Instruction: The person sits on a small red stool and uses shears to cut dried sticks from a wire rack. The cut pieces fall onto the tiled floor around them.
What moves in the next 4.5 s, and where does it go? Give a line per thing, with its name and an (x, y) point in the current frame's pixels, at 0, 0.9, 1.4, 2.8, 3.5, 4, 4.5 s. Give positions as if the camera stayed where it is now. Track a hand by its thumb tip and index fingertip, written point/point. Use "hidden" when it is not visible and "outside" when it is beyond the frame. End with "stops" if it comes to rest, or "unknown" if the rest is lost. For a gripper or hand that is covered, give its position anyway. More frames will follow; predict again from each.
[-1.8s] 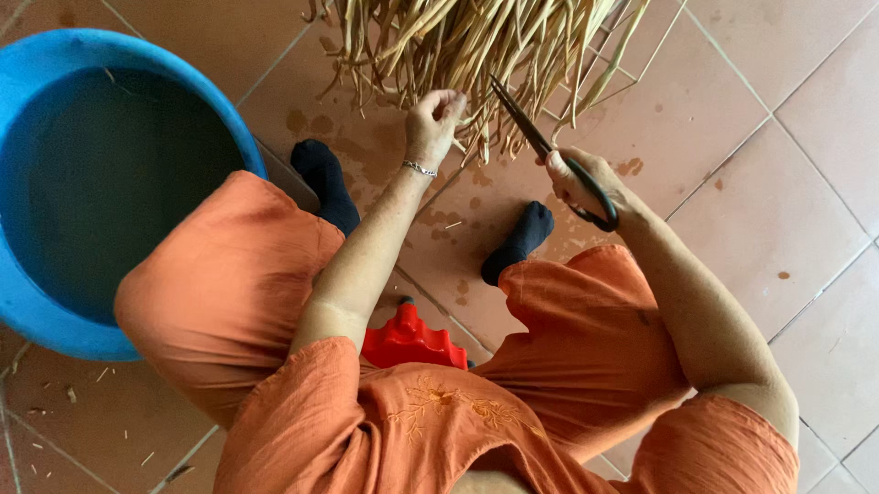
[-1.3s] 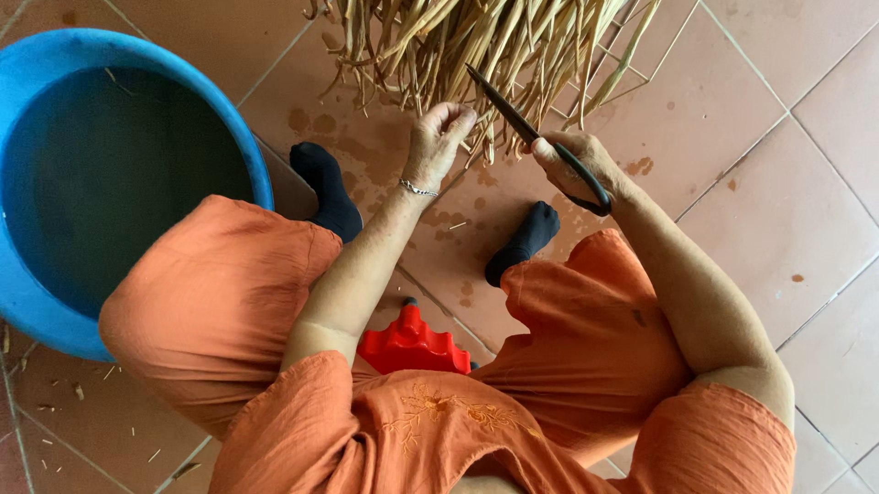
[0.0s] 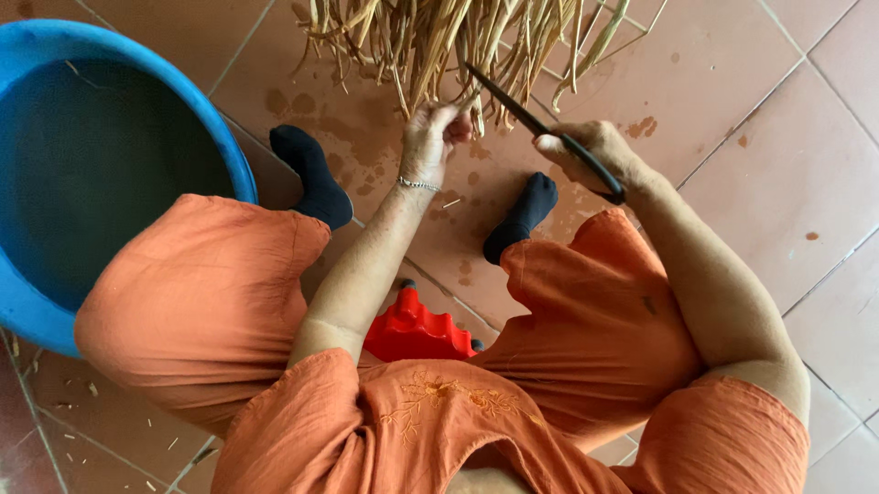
black shears: (549, 136) (537, 141) (553, 146) (581, 128) (590, 118) (605, 107) (595, 86)
left hand: (451, 103)/(452, 108) (471, 131)/(470, 136) (456, 117)/(459, 87) (498, 66)/(496, 76) (478, 85)/(487, 79) (508, 40)/(497, 39) (520, 58)/(521, 61)
right hand: (541, 144)/(544, 138) (531, 151)/(535, 145) (544, 159)/(553, 149) (574, 140)/(581, 131) (583, 130)/(588, 125) (599, 114)/(600, 111) (589, 88)/(591, 99)

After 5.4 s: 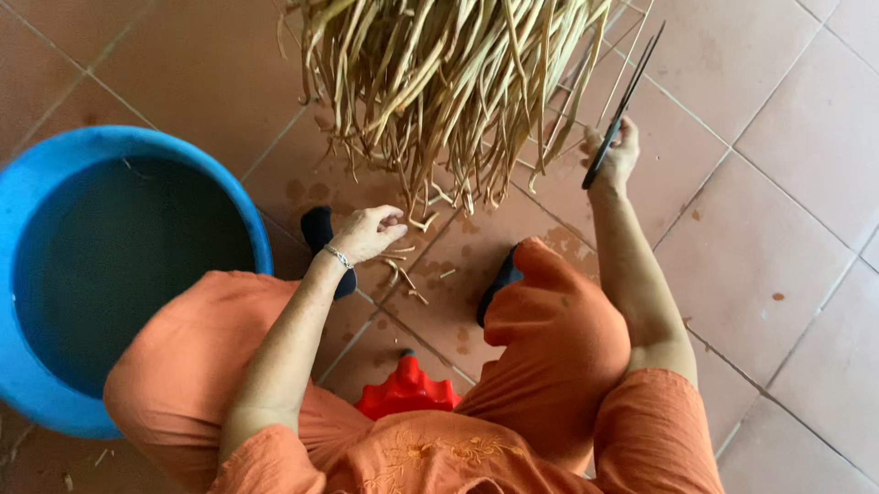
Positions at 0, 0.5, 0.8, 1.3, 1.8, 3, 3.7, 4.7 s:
black shears: (615, 123) (556, 111) (480, 161) (487, 175) (468, 150) (508, 188) (454, 237) (421, 260)
bundle of dried stalks: (446, 75) (390, 89) (347, 92) (326, 143) stops
wire rack: (584, 89) (508, 111) (446, 112) (375, 144) stops
left hand: (405, 229)/(401, 213) (419, 214)/(420, 203) (380, 146)/(370, 125) (392, 130)/(394, 127) (395, 124)/(395, 128) (415, 191)/(411, 182) (418, 203)/(410, 184) (377, 229)/(378, 226)
right hand: (588, 131)/(612, 120) (531, 130)/(548, 107) (468, 190)/(467, 167) (494, 182)/(484, 171) (466, 159)/(469, 147) (508, 194)/(503, 186) (463, 229)/(448, 249) (429, 252)/(413, 264)

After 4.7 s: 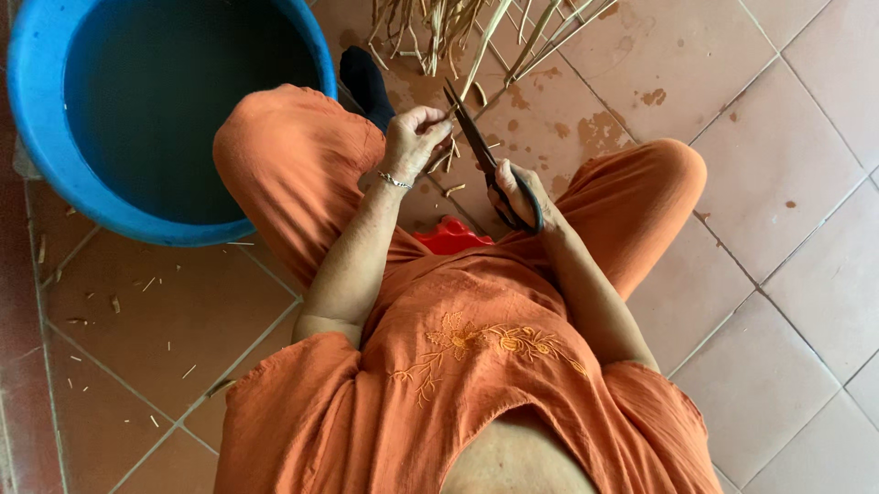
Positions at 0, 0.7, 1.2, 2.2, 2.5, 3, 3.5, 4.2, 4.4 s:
black shears: (492, 167) (530, 155) (515, 144) (523, 124) (558, 108) (520, 132) (511, 132) (540, 127) (535, 127)
left hand: (448, 122)/(449, 119) (459, 83)/(457, 71) (450, 44)/(452, 49) (444, 99)/(443, 104) (445, 88)/(441, 71) (437, 81)/(437, 85) (456, 106)/(455, 105) (482, 59)/(474, 26) (480, 58)/(474, 51)
right hand: (505, 162)/(481, 170) (540, 155)/(514, 155) (524, 140)/(503, 149) (523, 126)/(510, 131) (564, 102)/(541, 110) (527, 131)/(519, 144) (507, 130)/(506, 141) (542, 130)/(527, 131) (541, 127)/(524, 128)

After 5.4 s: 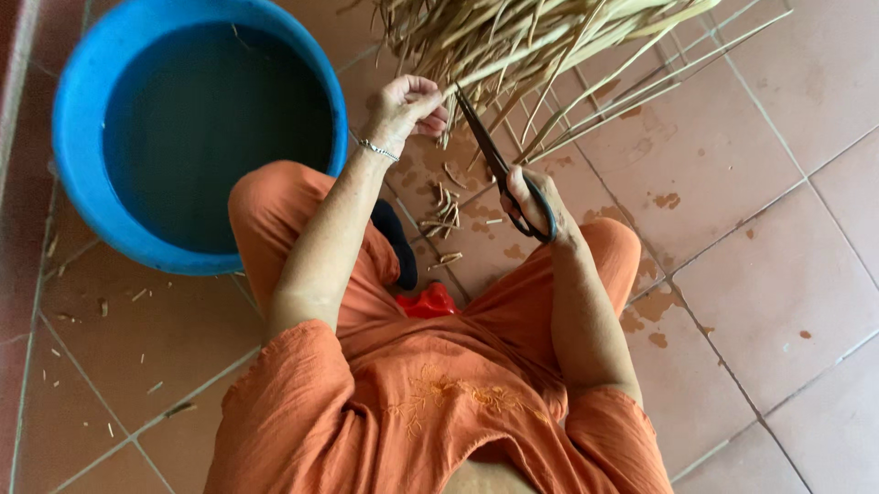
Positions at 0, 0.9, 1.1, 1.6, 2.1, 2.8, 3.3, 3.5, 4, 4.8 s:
black shears: (501, 172) (533, 147) (533, 151) (532, 158) (494, 169) (499, 151) (544, 143) (542, 148) (529, 135) (606, 133)
left hand: (436, 94)/(435, 91) (498, 139)/(497, 137) (462, 72)/(468, 67) (467, 79)/(470, 78) (431, 91)/(436, 77) (422, 89)/(420, 87) (489, 63)/(499, 40) (494, 61)/(498, 47) (500, 62)/(497, 69) (458, 93)/(454, 78)
right hand: (515, 169)/(499, 188) (554, 128)/(522, 153) (555, 135)/(520, 158) (547, 150)/(522, 166) (512, 161)/(493, 190) (508, 147)/(491, 165) (563, 132)/(531, 152) (558, 136)/(528, 157) (550, 128)/(518, 136) (587, 136)/(590, 132)

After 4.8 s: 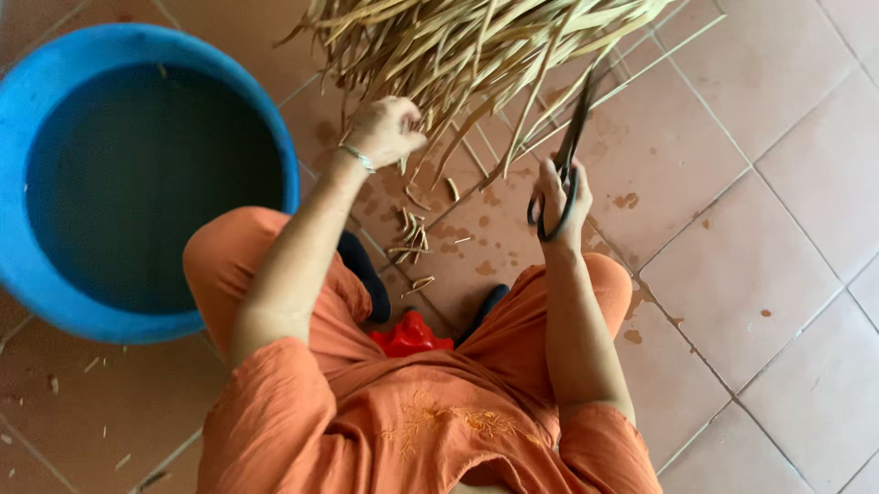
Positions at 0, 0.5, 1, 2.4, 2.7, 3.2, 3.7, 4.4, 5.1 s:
black shears: (566, 158) (540, 127) (651, 109) (586, 335) (664, 352) (638, 290) (607, 276) (578, 305) (632, 282)
left hand: (419, 136)/(413, 122) (429, 186)/(427, 184) (322, 56)/(323, 52) (516, 166)/(506, 142) (530, 131)/(535, 123) (514, 142)/(521, 113) (595, 139)/(594, 129) (589, 178)/(589, 176) (624, 209)/(628, 205)
right hand: (549, 163)/(551, 158) (515, 138)/(543, 126) (650, 112)/(661, 104) (560, 329)/(588, 329) (642, 344)/(661, 337) (648, 299)/(628, 277) (603, 285)/(596, 270) (575, 316)/(582, 297) (637, 290)/(615, 268)

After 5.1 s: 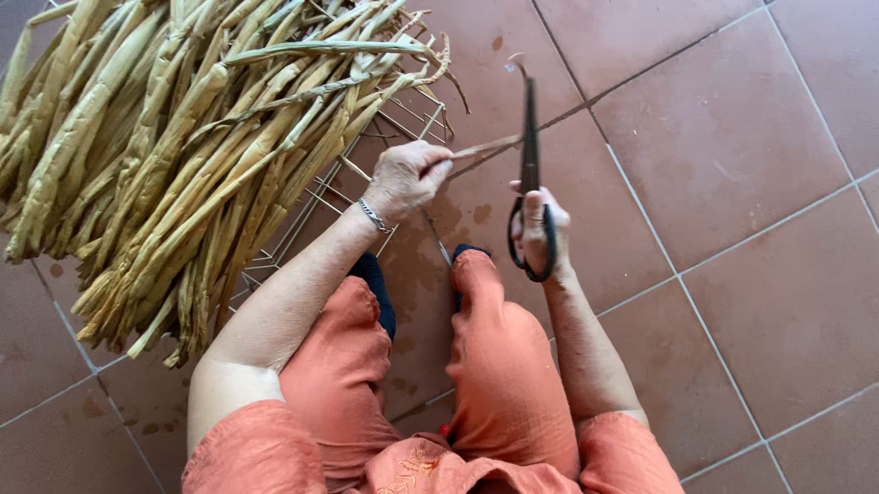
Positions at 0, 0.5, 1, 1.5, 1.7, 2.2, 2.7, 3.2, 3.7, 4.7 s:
black shears: (530, 185) (509, 176) (483, 165) (513, 200) (505, 237) (515, 252) (532, 247) (526, 232) (530, 227) (497, 207)
long pale green stalk: (330, 48) (330, 48) (330, 48) (330, 48) (330, 48) (362, 138) (379, 157) (384, 169) (375, 168) (375, 168)
left hand: (452, 167)/(453, 158) (415, 90)/(420, 84) (430, 107)/(432, 102) (411, 162)/(436, 118) (407, 217)/(436, 181) (478, 168)/(480, 154) (479, 172)/(474, 172) (476, 193)/(472, 187) (416, 147)/(409, 141) (397, 115)/(390, 106)
right hand: (532, 195)/(516, 186) (505, 185)/(512, 170) (477, 168)/(474, 166) (515, 202)/(500, 202) (513, 242)/(499, 233) (522, 259)/(508, 248) (538, 263)/(529, 231) (526, 247)/(519, 224) (525, 244)/(530, 216) (487, 217)/(493, 194)

